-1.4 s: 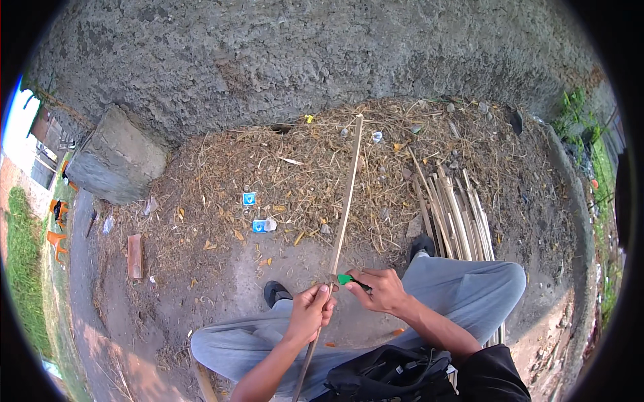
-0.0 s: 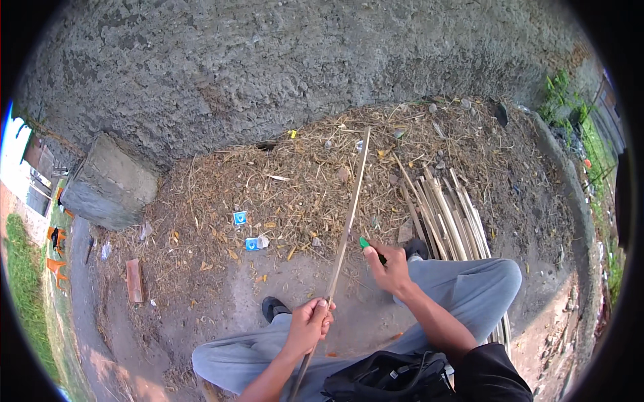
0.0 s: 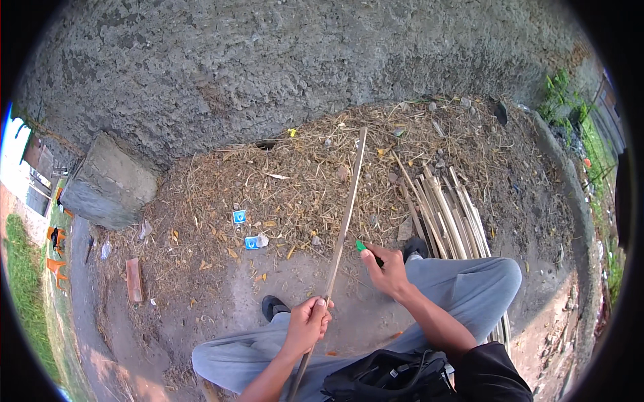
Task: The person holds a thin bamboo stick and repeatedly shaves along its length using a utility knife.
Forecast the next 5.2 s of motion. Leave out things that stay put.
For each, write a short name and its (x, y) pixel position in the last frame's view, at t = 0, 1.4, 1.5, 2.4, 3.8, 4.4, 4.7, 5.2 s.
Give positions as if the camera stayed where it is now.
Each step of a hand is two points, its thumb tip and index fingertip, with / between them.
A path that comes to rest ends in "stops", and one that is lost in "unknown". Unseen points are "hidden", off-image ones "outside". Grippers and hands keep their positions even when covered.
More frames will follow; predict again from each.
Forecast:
thin bamboo stick: (334, 269) (328, 270) (326, 273) (348, 281) (324, 272) (341, 286) (331, 270) (325, 279)
green utility knife: (364, 249) (337, 295) (336, 293) (380, 231) (344, 288) (360, 247) (350, 276) (338, 276)
left hand: (325, 302)/(333, 310) (314, 302)/(325, 312) (314, 303)/(323, 313) (328, 317)/(336, 329) (311, 302)/(321, 314) (328, 313)/(337, 323) (318, 300)/(327, 311) (316, 305)/(325, 318)
right hand: (366, 252)/(367, 246) (337, 303)/(338, 289) (336, 299)/(338, 288) (380, 234)/(382, 234) (344, 295)/(346, 284) (359, 255)/(366, 249) (350, 279)/(354, 271) (336, 283)/(343, 273)

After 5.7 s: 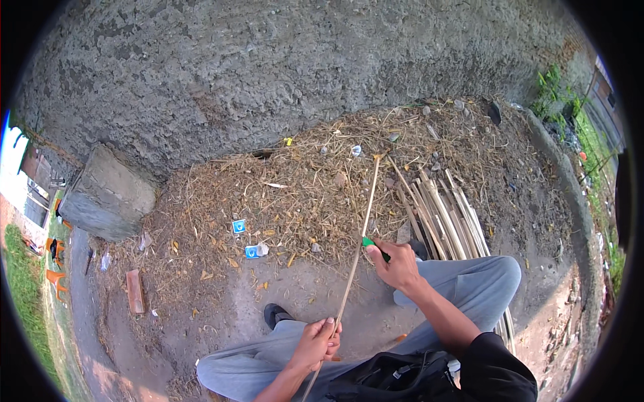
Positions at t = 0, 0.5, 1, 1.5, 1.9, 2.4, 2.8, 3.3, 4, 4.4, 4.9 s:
thin bamboo stick: (351, 281) (353, 286) (333, 278) (322, 283) (326, 288) (327, 289) (325, 295) (343, 299) (327, 290) (354, 302) (324, 281)
green utility knife: (370, 244) (371, 250) (348, 291) (338, 300) (339, 301) (336, 304) (335, 305) (360, 254) (337, 295) (361, 242) (338, 300)
left hand: (331, 319)/(338, 330) (334, 327)/(340, 339) (320, 316)/(328, 327) (315, 311)/(326, 321) (320, 311)/(329, 321) (320, 310)/(330, 319) (322, 311)/(330, 320) (336, 321)/(343, 331) (322, 309)/(332, 319) (336, 322)/(344, 332) (315, 304)/(325, 315)
right hand: (370, 248)/(374, 244) (371, 255)/(375, 248) (351, 296)/(353, 284) (351, 311)/(340, 288) (359, 310)/(343, 285) (338, 311)/(348, 302) (336, 313)/(350, 304) (358, 260)/(372, 260) (338, 301)/(353, 293) (360, 249)/(373, 249) (348, 309)/(343, 289)

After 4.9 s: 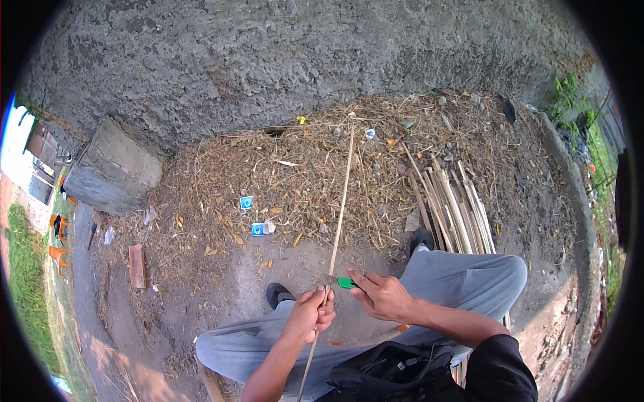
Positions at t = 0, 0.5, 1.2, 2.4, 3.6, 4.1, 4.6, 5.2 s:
thin bamboo stick: (332, 263) (335, 261) (339, 259) (326, 268) (336, 274) (337, 275) (335, 272) (341, 275)
green utility knife: (346, 283) (348, 278) (348, 276) (337, 268) (343, 284) (346, 273) (344, 269) (354, 246)
left hand: (322, 286)/(332, 298) (323, 288)/(332, 300) (325, 291)/(334, 303) (319, 292)/(329, 303) (327, 294)/(339, 302) (329, 296)/(338, 308) (327, 296)/(333, 308) (331, 301)/(338, 313)
right hand: (355, 293)/(351, 272) (352, 287)/(351, 267) (354, 284)/(353, 274) (340, 274)/(343, 267) (348, 292)/(350, 286) (350, 277)/(354, 272) (348, 274)/(351, 269) (355, 250)/(359, 246)

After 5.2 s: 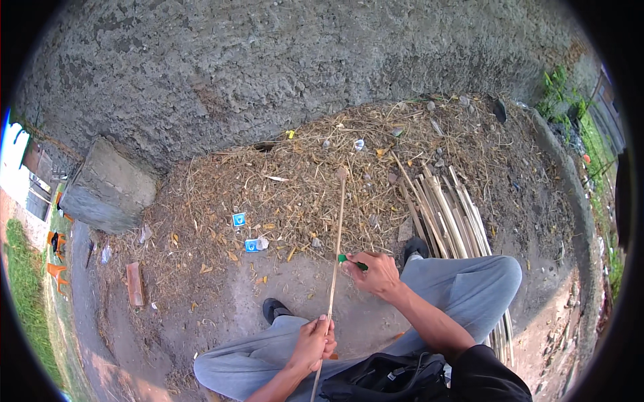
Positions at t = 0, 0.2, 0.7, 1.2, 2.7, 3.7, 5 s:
thin bamboo stick: (333, 288) (331, 289) (353, 301) (383, 296) (299, 265) (289, 257) (334, 233)
green utility knife: (345, 259) (342, 260) (379, 218) (402, 191) (410, 221) (383, 251) (419, 215)
left hand: (324, 314)/(331, 327) (324, 318)/(331, 330) (332, 337)/(336, 352) (321, 355)/(324, 370) (280, 289)/(266, 277) (308, 262)/(309, 245) (241, 251)/(238, 240)
right hand: (346, 263)/(350, 259) (344, 265)/(348, 260) (379, 222)/(384, 223) (402, 190)/(406, 192) (410, 227)/(412, 207) (389, 253)/(385, 232) (419, 222)/(419, 210)

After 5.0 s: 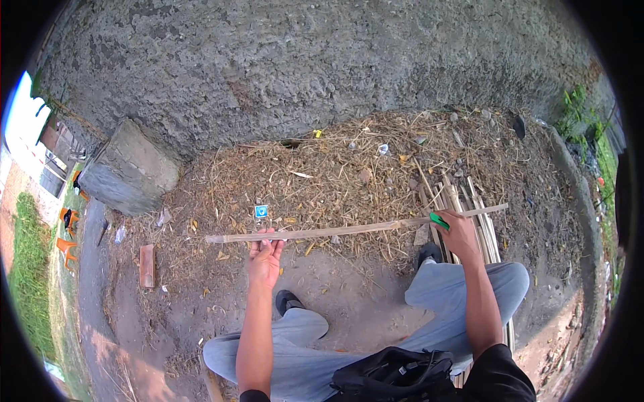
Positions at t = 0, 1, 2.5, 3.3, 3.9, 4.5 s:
thin bamboo stick: (357, 229) (372, 235) (344, 130) (331, 231) (348, 241) (350, 249)
green utility knife: (437, 219) (407, 236) (379, 241) (380, 242) (362, 261) (359, 268)
left hand: (266, 240)/(263, 229) (244, 247)/(245, 243) (363, 233)/(364, 218) (317, 274)/(329, 286) (334, 282)/(343, 293) (338, 291)/(350, 302)
right hand: (436, 225)/(437, 214) (419, 241)/(415, 227) (362, 247)/(357, 242) (387, 246)/(383, 234) (364, 267)/(365, 256) (360, 276)/(364, 263)

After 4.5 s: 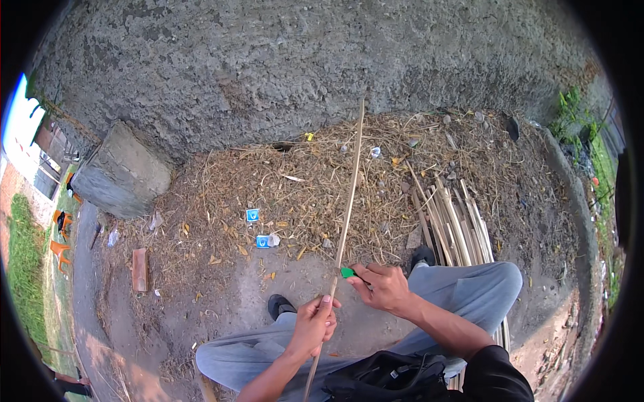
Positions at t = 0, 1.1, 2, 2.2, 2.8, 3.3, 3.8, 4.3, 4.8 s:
green utility knife: (349, 272) (350, 273) (348, 271) (350, 266) (349, 273) (351, 268) (378, 247) (351, 271) (358, 263)
left hand: (328, 296)/(341, 306) (328, 298)/(333, 316) (330, 299)/(337, 314) (330, 296)/(340, 311) (315, 289)/(329, 302) (327, 297)/(335, 311) (321, 293)/(330, 308) (325, 299)/(331, 313) (330, 306)/(335, 319)
right hand: (350, 281)/(355, 268) (350, 280)/(353, 269) (352, 278)/(355, 268) (359, 263)/(363, 255) (356, 280)/(356, 269) (352, 277)/(355, 267) (380, 253)/(382, 245) (353, 278)/(357, 268) (358, 269)/(365, 260)

